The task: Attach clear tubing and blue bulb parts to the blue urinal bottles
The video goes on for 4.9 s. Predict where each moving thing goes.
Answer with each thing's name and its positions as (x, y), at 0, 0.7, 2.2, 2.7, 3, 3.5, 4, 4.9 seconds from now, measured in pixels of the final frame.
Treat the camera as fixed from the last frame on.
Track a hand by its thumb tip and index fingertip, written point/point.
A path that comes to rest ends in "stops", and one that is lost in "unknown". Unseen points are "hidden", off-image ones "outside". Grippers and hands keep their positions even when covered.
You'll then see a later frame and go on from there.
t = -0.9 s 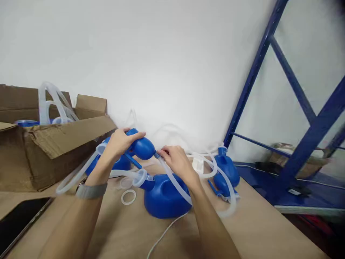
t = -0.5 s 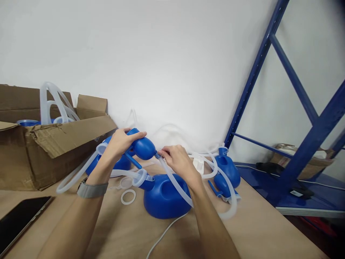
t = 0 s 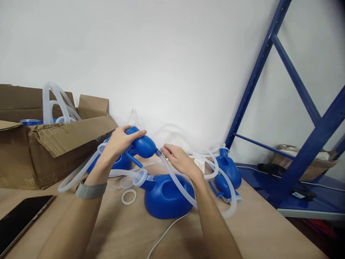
blue bulb funnel with handle: (142, 145) (137, 147) (143, 133) (141, 126) (143, 129) (143, 134) (148, 141) (145, 145)
long clear tubing: (233, 198) (227, 197) (221, 189) (222, 190) (224, 189) (226, 190) (227, 191) (234, 189)
left hand: (145, 132)/(138, 130) (144, 133)/(137, 134) (141, 125)/(131, 126) (162, 135)/(158, 150) (163, 137)/(161, 149) (166, 137)/(164, 153) (150, 130)/(145, 121) (150, 130)/(144, 129)
right hand: (161, 147)/(167, 157) (155, 154)/(159, 163) (162, 145)/(164, 151) (163, 143)/(164, 139) (165, 142)/(165, 139) (166, 142)/(163, 136) (167, 141)/(166, 140) (147, 155)/(154, 156)

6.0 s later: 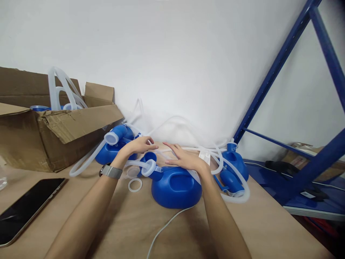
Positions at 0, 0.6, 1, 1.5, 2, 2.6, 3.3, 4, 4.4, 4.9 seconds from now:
clear tube connector cap with strap: (149, 168) (149, 169) (151, 168) (152, 167) (157, 166) (136, 154) hidden hidden hidden hidden
white plastic ring: hidden hidden hidden hidden hidden (154, 166) (154, 167) (151, 170) (144, 169) (125, 171)
left hand: (161, 148)/(154, 145) (151, 172)/(152, 162) (151, 178)/(154, 164) (149, 177)/(153, 164) (163, 171)/(161, 167) (139, 141)/(140, 150) (158, 174)/(150, 177) (158, 173)/(143, 178) (152, 166)/(141, 172) (132, 178)/(122, 178)
right hand: (165, 161)/(163, 143) (156, 174)/(158, 169) (155, 174)/(163, 171) (154, 173)/(161, 172) (160, 182)/(164, 164) (156, 184)/(157, 168) unknown

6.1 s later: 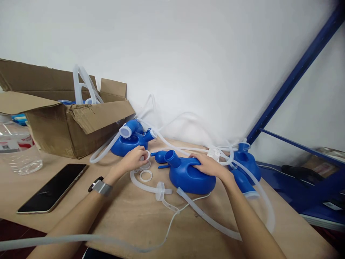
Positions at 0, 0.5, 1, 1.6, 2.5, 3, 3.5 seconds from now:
blue bulb funnel with handle: (161, 156) (161, 156) (161, 156) (172, 152) (149, 146) (202, 138) (210, 137)
white plastic ring: (146, 156) (152, 156) (156, 154) (147, 147) (125, 130) (167, 139) (178, 136)
left hand: (147, 160)/(144, 161) (155, 159)/(154, 156) (160, 159)/(159, 154) (159, 158)/(156, 157) (143, 142)/(139, 140) (177, 131)/(177, 119) (188, 124)/(189, 125)
right hand: (194, 164)/(188, 160) (196, 171)/(186, 148) (195, 171)/(184, 152) (194, 169)/(183, 155) (182, 165)/(181, 138) (189, 148)/(192, 136) (206, 142)/(203, 127)

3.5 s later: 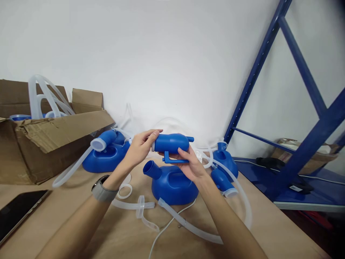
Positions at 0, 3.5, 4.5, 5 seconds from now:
blue bulb funnel with handle: (172, 143) (140, 169) stops
white plastic ring: hidden (120, 178) (145, 158) (149, 159)
left hand: (158, 131)/(163, 131) (122, 183)/(120, 184) (149, 152)/(150, 157) (154, 156)/(157, 161)
right hand: (176, 147)/(176, 132) (158, 170)/(158, 163) stops

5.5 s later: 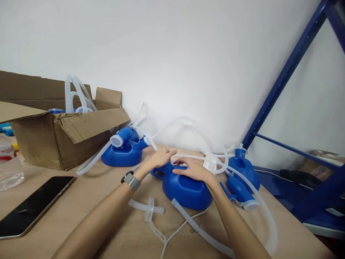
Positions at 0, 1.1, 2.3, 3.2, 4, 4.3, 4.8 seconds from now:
blue bulb funnel with handle: (158, 171) (158, 171) (158, 171) (178, 156) (193, 159) (192, 156) (183, 160)
white plastic ring: hidden hidden hidden (179, 136) (175, 148) hidden hidden
clear lid with strap: (145, 169) (145, 169) hidden (166, 153) (177, 139) (175, 141) (168, 153)
right hand: (172, 170)/(172, 164) (173, 180)/(177, 167) (174, 179)/(174, 167) (169, 171)/(184, 134) (202, 146)/(180, 141) (199, 142)/(180, 148) (188, 145)/(180, 155)

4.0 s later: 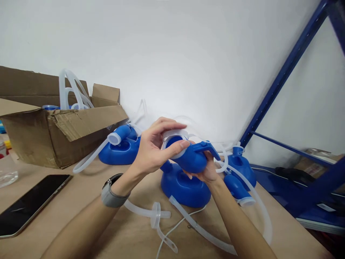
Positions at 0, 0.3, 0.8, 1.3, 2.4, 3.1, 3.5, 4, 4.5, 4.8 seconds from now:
blue bulb funnel with handle: (191, 157) (190, 154) (181, 158) hidden (182, 152) (184, 155) (184, 154) (178, 149) (134, 154) (130, 158)
clear lid with strap: (175, 137) (173, 139) (166, 151) (170, 158) (175, 149) hidden hidden (168, 147) (129, 140) (127, 144)
left hand: (189, 143)/(188, 129) (188, 143)/(183, 124) (177, 129)/(183, 128) (186, 141)/(195, 138) (183, 145)/(186, 144) (184, 144)/(189, 147) (184, 144)/(191, 144) (180, 154)/(182, 136) (139, 151)/(139, 139) (136, 155)/(134, 145)
right hand: (200, 144)/(178, 140) (197, 140)/(179, 147) (187, 143)/(178, 153) unknown

